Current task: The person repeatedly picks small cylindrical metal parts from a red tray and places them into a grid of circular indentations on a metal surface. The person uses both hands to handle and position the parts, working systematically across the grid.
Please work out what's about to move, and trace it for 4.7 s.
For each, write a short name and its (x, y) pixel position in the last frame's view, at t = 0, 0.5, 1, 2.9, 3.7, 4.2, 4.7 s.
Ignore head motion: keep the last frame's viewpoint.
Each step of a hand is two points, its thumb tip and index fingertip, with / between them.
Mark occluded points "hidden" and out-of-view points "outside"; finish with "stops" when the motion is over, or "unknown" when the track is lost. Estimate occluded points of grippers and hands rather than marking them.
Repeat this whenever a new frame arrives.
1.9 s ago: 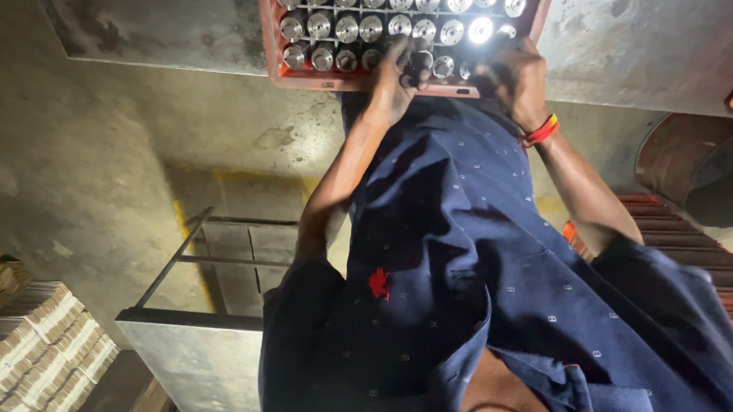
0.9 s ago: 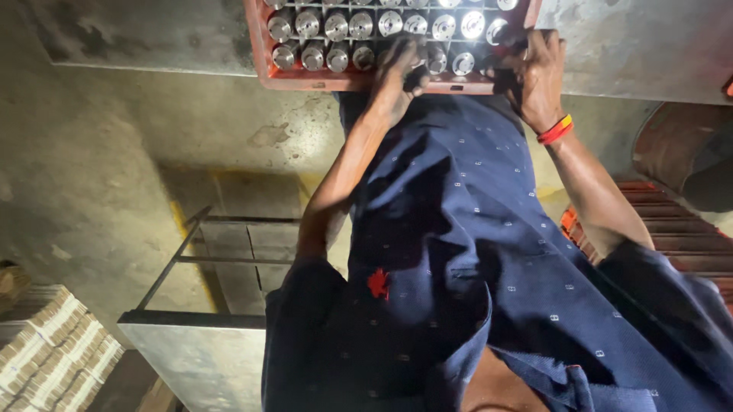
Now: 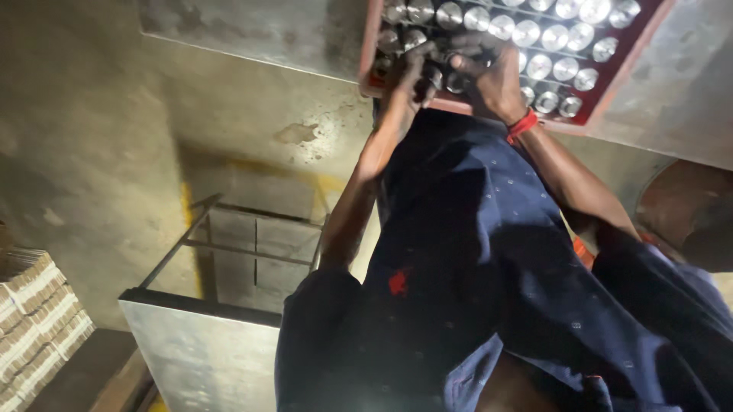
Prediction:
handful of small metal caps: hidden hidden hidden hidden hidden (431, 53) (405, 54)
left hand: (414, 55)/(432, 39) (381, 41)/(442, 20) (387, 42)/(438, 13) (338, 28)/(320, 16) (355, 11)/outside (426, 6)/outside (389, 21)/(408, 29)
right hand: (453, 63)/(457, 50) (471, 77)/(483, 66) (459, 78)/(472, 70) unknown

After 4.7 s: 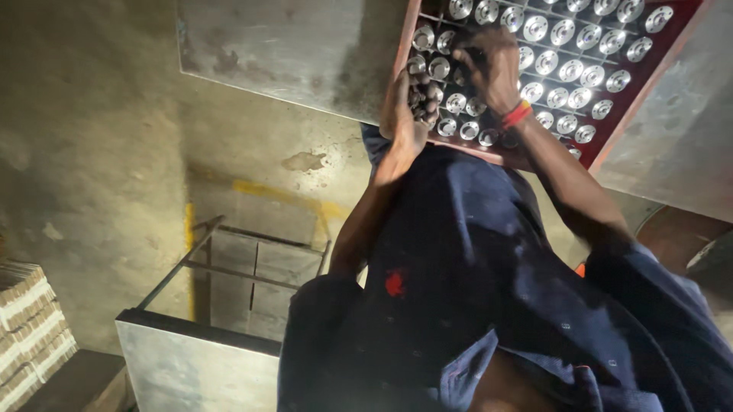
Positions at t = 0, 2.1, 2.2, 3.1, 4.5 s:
handful of small metal caps: (420, 101) (423, 105) (419, 108) (392, 151) (392, 150)
left hand: (407, 71)/(424, 79) (420, 78)/(428, 79) (418, 89)/(419, 87) (380, 133)/(396, 132) (382, 129)/(396, 122)

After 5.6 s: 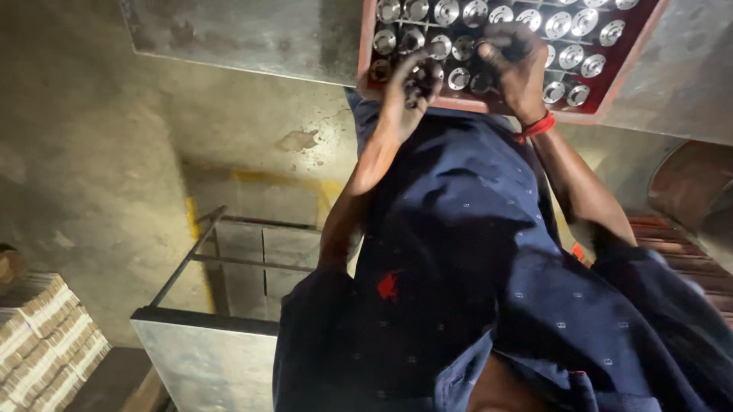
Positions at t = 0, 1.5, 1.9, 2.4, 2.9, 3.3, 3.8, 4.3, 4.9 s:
handful of small metal caps: (419, 82) (441, 73) (426, 74) (445, 73) (437, 73) (432, 86) (455, 97) (437, 103) (443, 107)
left hand: (415, 59)/(431, 56) (447, 57)/(452, 43) (421, 48)/(441, 53) (447, 43)/(448, 45) (434, 46)/(450, 52) (438, 61)/(447, 69) (467, 89)/(470, 74) (435, 73)/(445, 77) (450, 79)/(465, 67)
right hand: (475, 54)/(481, 41) (462, 67)/(469, 54) (504, 69)/(516, 65) (482, 72)/(490, 57) (532, 71)/(547, 64) (514, 73)/(534, 63) (471, 102)/(471, 95) (537, 93)/(555, 79) (450, 110)/(456, 101)

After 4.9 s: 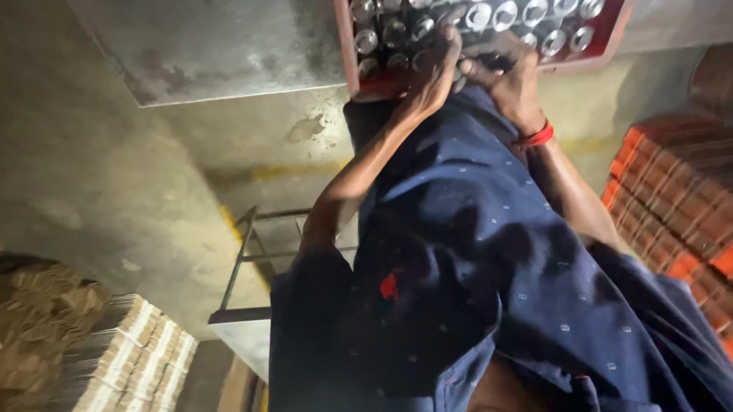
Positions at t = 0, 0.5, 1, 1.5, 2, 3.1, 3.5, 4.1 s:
handful of small metal caps: (451, 63) (442, 28) (461, 31) (426, 51) (383, 26) (394, 30) (396, 27) hidden
left hand: (453, 32)/(467, 10) outside outside/(475, 7) (423, 14)/(442, 33) (327, 22)/outside (345, 30)/outside (345, 24)/outside (387, 13)/outside
right hand: (460, 67)/(464, 55) (594, 13)/(598, 2) outside (440, 11)/outside outside outside outside outside

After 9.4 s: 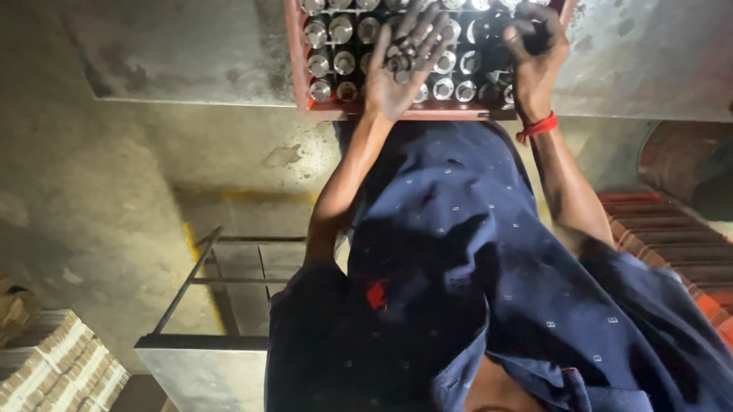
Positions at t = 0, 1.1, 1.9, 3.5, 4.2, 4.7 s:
handful of small metal caps: (402, 61) (409, 59) (410, 60) (408, 59) (376, 60) (359, 60)
left hand: (383, 20)/outside (393, 16)/outside (400, 19)/outside (392, 13)/outside (351, 27)/outside (329, 35)/outside
right hand: (504, 29)/(513, 19) (441, 69)/(452, 51) (479, 28)/(486, 12) (490, 35)/(498, 29) (433, 6)/outside outside

